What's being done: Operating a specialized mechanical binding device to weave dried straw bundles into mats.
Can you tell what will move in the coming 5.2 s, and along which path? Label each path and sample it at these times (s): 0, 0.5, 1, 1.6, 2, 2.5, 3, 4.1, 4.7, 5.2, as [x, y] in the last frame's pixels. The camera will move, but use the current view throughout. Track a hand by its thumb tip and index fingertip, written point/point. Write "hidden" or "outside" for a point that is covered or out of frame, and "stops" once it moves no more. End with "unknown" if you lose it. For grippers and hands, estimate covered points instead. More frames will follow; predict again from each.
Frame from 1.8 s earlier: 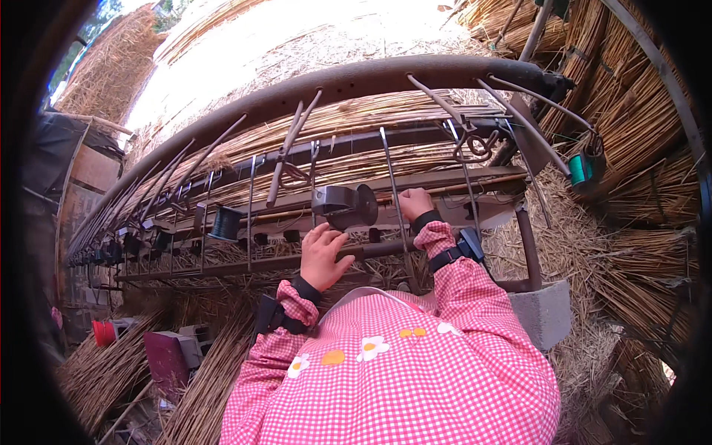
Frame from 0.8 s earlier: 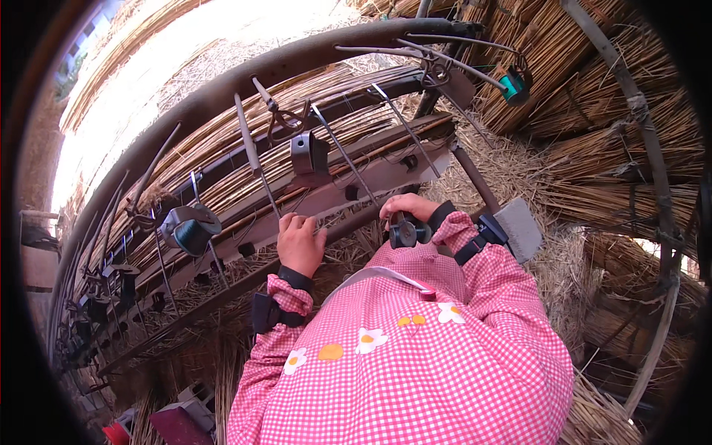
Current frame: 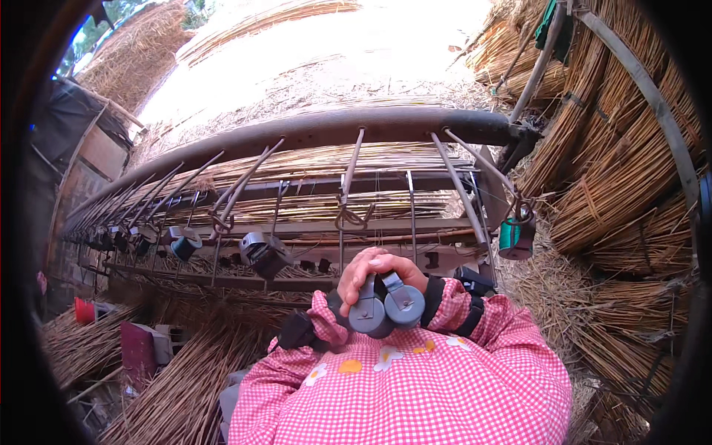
dark twine spool in metal bracket: [403, 303] [389, 300] [411, 164] [397, 151] [378, 171] [336, 309] [417, 325] [375, 173] [370, 316] [358, 260]
dark twine spool in metal bracket: [368, 314] [352, 309] hidden hidden hidden hidden [402, 305] hidden hidden hidden
left hand: [381, 271]/[385, 260] [367, 230]/[363, 228] [380, 161]/[372, 148] [414, 159]/[395, 138] [391, 169]/[375, 156] [369, 292]/[352, 267] [354, 365]/[329, 330] [393, 186]/[370, 152] [413, 296]/[379, 260] [381, 269]/[372, 238]
right hand: [381, 265]/[360, 283] [374, 240]/[354, 281] [406, 162]/[401, 153] [415, 148]/[405, 149] [408, 174]/[404, 173] [375, 154]/[380, 149] [471, 254]/[436, 266] [392, 165]/[376, 173] [404, 186]/[402, 181] [411, 228]/[414, 233]

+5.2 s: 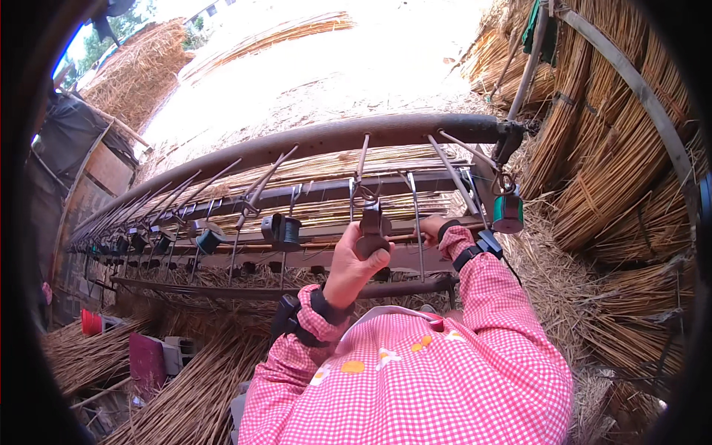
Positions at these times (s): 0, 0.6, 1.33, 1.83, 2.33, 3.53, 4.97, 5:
dark twine spool in metal bracket: [373, 236] [392, 210] stops
green twine spool in metal bracket: [507, 212] [536, 222] [462, 372] [484, 174] [444, 169] [447, 318] [447, 168] [446, 169]
dark twine spool in metal bracket: hidden [474, 306] [415, 371] hidden hidden hidden hidden hidden
left hand: [392, 254]/[383, 230] [532, 195]/[533, 192] [466, 263]/[471, 254] [469, 212]/[477, 205] [460, 182]/[438, 155] [446, 328]/[463, 295] [452, 177]/[435, 159] [459, 181]/[439, 158]
right hand: [418, 230]/[421, 235] [511, 284]/[475, 279] [481, 322]/[439, 344] [491, 177]/[480, 175] [445, 184]/[445, 174] [469, 184]/[454, 184] [458, 171]/[447, 168] [459, 173]/[447, 171]

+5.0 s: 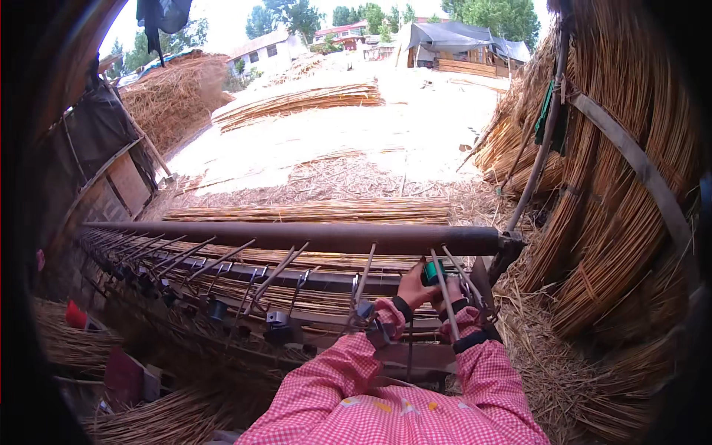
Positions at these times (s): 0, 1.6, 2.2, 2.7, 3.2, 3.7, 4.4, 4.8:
green twine spool in metal bracket: [434, 271] [501, 316] [470, 350] [470, 350] hidden hidden hidden hidden
left hand: [445, 285]/[428, 262] [387, 402]/[397, 399] outside outside outside outside unknown
right hand: [447, 274]/[437, 271] [491, 324]/[504, 296] [285, 424]/[268, 417] [226, 427]/[212, 426] [191, 427]/[185, 427] [171, 375]/[170, 375] [181, 365]/[184, 365] [159, 376]/[160, 376]

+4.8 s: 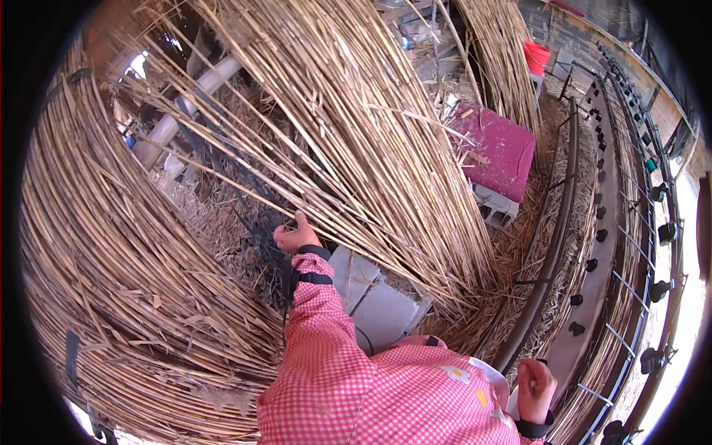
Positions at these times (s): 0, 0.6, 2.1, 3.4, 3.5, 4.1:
small bunch of dried reeds: hidden [373, 140] [639, 228] [587, 300] [584, 305] [570, 334]
left hand: [305, 215]/[295, 226] [393, 155]/[383, 140] [647, 346]/[662, 283] [510, 400]/[511, 398] [504, 404]/[503, 405] outside/[624, 379]
right hand: [527, 368]/[526, 365] [500, 379]/[503, 372] [517, 308]/[509, 314] [473, 386]/[486, 382] [475, 386]/[480, 381] [472, 384]/[471, 386]

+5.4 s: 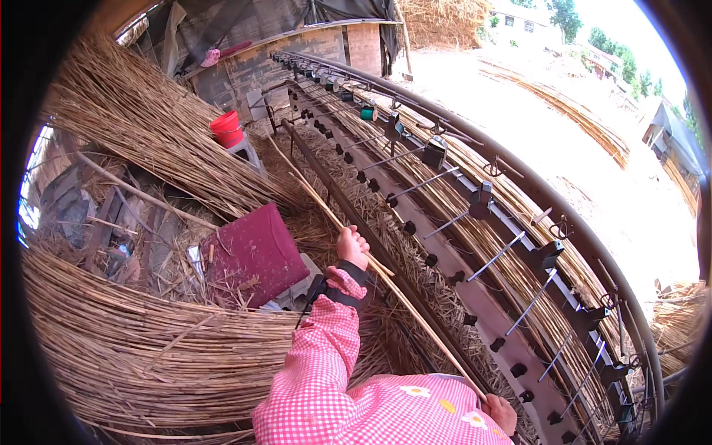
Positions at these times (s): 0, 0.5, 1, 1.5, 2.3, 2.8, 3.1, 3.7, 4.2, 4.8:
small bunch of dried reeds: [380, 273] [364, 260] [366, 242] [379, 237] [433, 251] [551, 352] [556, 357] [550, 333] [560, 311] hidden
left hand: [348, 225]/[357, 226] [336, 214]/[344, 218] [337, 198]/[348, 201] [362, 200]/[371, 209] [409, 191]/[410, 200] [460, 210]/[462, 212] [471, 217]/[471, 224] [475, 249]/[485, 233] [494, 248]/[512, 228] [501, 296]/[510, 283]
right hand: [487, 405]/[492, 400] [472, 395]/[476, 388] [481, 415]/[488, 400] [483, 420]/[488, 417] [516, 407]/[519, 400] [580, 401]/[582, 399] [585, 397]/[585, 398] [592, 375]/[592, 376] [594, 372]/[606, 362] [546, 398]/[567, 386]

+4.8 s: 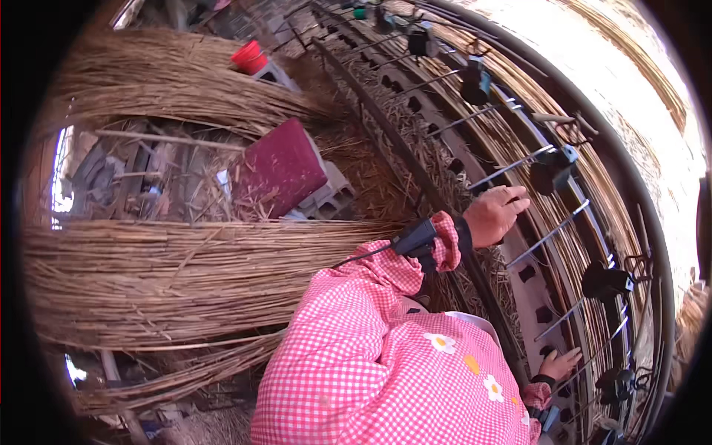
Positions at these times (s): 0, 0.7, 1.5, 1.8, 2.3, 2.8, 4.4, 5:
small bunch of dried reeds: hidden hidden hidden hidden hidden [213, 264] [351, 50] [314, 37]
left hand: [517, 216]/[529, 202] [267, 301]/[266, 300] [246, 303]/[245, 301] [241, 305]/[240, 307] [227, 300]/[224, 298] [279, 287]/[277, 287] [330, 218]/[323, 207] [329, 189]/[302, 191]
right hand: [559, 353]/[582, 347] [446, 283]/[441, 269] [445, 284]/[438, 277] [445, 286]/[437, 280] [447, 292]/[442, 287] [406, 282]/[396, 271] [326, 49]/[324, 58] [305, 53]/[305, 60]

